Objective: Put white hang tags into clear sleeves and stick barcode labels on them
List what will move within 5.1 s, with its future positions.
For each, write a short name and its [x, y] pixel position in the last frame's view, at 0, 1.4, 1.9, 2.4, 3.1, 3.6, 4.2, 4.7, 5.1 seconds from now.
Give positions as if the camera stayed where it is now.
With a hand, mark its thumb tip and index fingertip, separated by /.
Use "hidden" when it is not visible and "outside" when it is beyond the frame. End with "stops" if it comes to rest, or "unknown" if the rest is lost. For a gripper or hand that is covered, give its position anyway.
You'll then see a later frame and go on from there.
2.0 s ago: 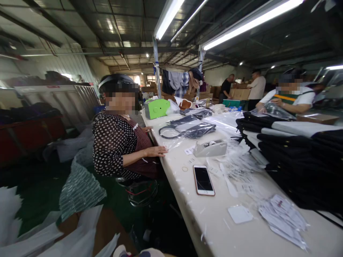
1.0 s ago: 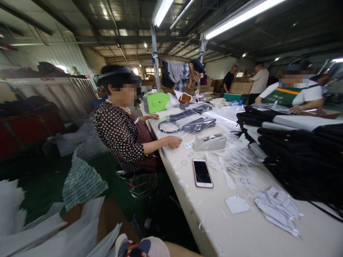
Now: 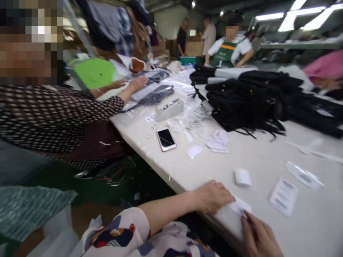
white hang tag with barcode: [241, 207] hidden hidden [238, 199] [238, 199] [237, 202] [236, 203] [230, 199] [228, 199]
left hand: [226, 207]/[233, 203] [228, 204]/[225, 194] [230, 206]/[227, 200] [234, 208]/[231, 198] [238, 210]/[235, 200] [237, 210]/[235, 201] [237, 212]/[238, 200] [237, 213]/[241, 203] [238, 210]/[243, 200]

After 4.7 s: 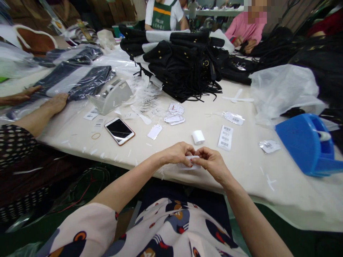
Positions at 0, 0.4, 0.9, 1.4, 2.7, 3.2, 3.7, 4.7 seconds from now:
white hang tag with barcode: [192, 159] [190, 160] [193, 154] [196, 158] [237, 119] stops
curled white label backing strip: [198, 136] [198, 136] [198, 136] [198, 136] [198, 136] [198, 136] [183, 129] [184, 148]
left hand: [193, 168]/[196, 159] [194, 165]/[197, 156] [196, 159]/[198, 148] [193, 160]/[190, 164] [188, 145]/[189, 140] [196, 147]/[190, 129] [182, 125]/[183, 128] [182, 153]/[189, 144]
right hand: [193, 158]/[196, 157] [196, 157]/[198, 160] [191, 162]/[194, 156] [202, 157]/[203, 156] [240, 135]/[238, 133] [239, 135]/[239, 132] [239, 132]/[241, 131] [194, 134]/[192, 137]

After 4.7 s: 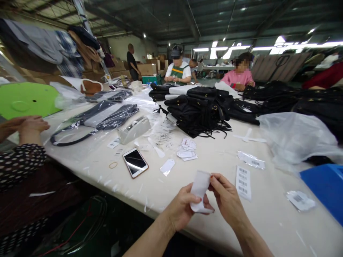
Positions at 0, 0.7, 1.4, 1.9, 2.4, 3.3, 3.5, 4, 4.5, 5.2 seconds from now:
curled white label backing strip: [201, 191] [238, 216] [230, 209] [259, 256] hidden hidden hidden hidden hidden hidden
barcoded tag in clear sleeve: [300, 200] [300, 200] [300, 200] [300, 200] [300, 200] [297, 191] [281, 164] [251, 159] stops
left hand: [200, 199]/[207, 188] [243, 216]/[240, 214] [232, 219]/[232, 221] [241, 242]/[245, 244] [189, 172]/[191, 167] [176, 167]/[176, 163] stops
right hand: [211, 177]/[208, 180] [233, 193]/[230, 193] [238, 194]/[239, 187] [274, 232]/[270, 229] [308, 240]/[305, 234] [299, 188]/[307, 187] [287, 167]/[288, 161] [264, 168]/[261, 164] [263, 170]/[260, 168] [199, 175]/[197, 168]

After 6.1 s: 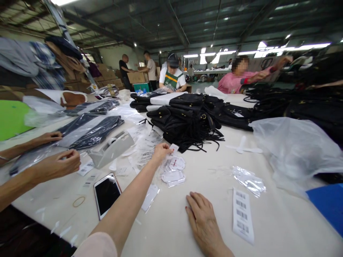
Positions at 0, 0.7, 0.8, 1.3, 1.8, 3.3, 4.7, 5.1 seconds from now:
white hang tag with red logo: [173, 148] [207, 213] [210, 217] [209, 223] [206, 221] [205, 242] [198, 242] [198, 242]
clear plastic sleeve: [173, 148] [206, 217] [209, 221] [207, 227] [204, 227] [178, 242] [177, 239] [177, 239]
left hand: [176, 150]/[169, 150] [216, 225]/[206, 215] [216, 236]/[211, 231] [212, 242]/[209, 246] [201, 238]/[205, 234] outside/[176, 233] [149, 184]/[154, 178] [152, 168]/[150, 164]
right hand: [190, 209]/[187, 197] [220, 209]/[218, 207] [223, 214]/[220, 213] [213, 231]/[208, 231] [223, 252]/[218, 236] [217, 249]/outside outside/[194, 245] outside/[196, 246]

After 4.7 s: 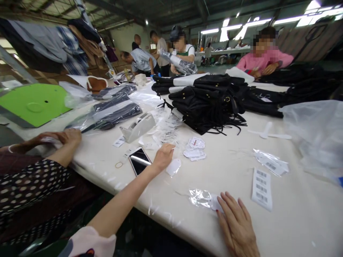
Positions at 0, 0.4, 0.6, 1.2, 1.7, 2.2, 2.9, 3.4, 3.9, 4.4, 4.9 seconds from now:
barcode label sheet: [262, 188] [262, 188] [262, 188] [262, 188] [262, 188] [262, 188] [262, 188] [267, 184] [273, 198] [276, 225] [273, 244]
left hand: [176, 155]/[179, 151] [174, 145]/[172, 142] [172, 141]/[171, 141] [170, 140]/[168, 138] [168, 141]/[168, 137] [186, 150]/[191, 147] [226, 170]/[228, 167] [250, 185]/[251, 185] [275, 214]/[267, 208] [301, 231]/[292, 222] [305, 253]/[299, 251]
right hand: [222, 216]/[219, 199] [223, 215]/[220, 202] [223, 216]/[219, 203] [223, 218]/[219, 205] [225, 217]/[222, 206] [226, 215]/[221, 205] [263, 196]/[275, 191] [261, 190]/[281, 188] [279, 204]/[280, 193] [298, 238]/[315, 216] [300, 251]/[285, 237]

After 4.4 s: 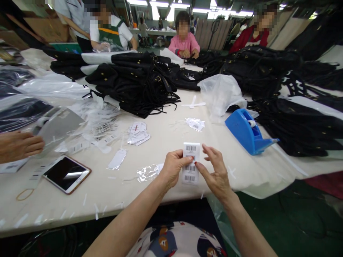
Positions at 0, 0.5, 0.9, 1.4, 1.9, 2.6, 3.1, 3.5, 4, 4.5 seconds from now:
barcode label sheet: [191, 163] [190, 176] [192, 177] [197, 160] [212, 153] [198, 157] stops
single barcode sticker: hidden hidden hidden [218, 150] [217, 160] [190, 165] [174, 165] [172, 169] [166, 174] [168, 168]
left hand: [196, 159]/[195, 156] [197, 170]/[197, 171] [198, 172]/[197, 176] [202, 155]/[200, 152] [210, 155]/[205, 160] [184, 163]/[181, 169] [168, 164]/[167, 169] [128, 184]/[126, 190] [104, 200]/[99, 197] [104, 194]/[108, 190]
right hand: [198, 164]/[203, 146] [196, 170]/[191, 167] [199, 167]/[195, 172] [223, 155]/[227, 147] [219, 161]/[228, 155] [193, 164]/[197, 161] [184, 160]/[181, 161] [176, 165]/[177, 166] [171, 171]/[172, 170] [173, 166]/[174, 167]

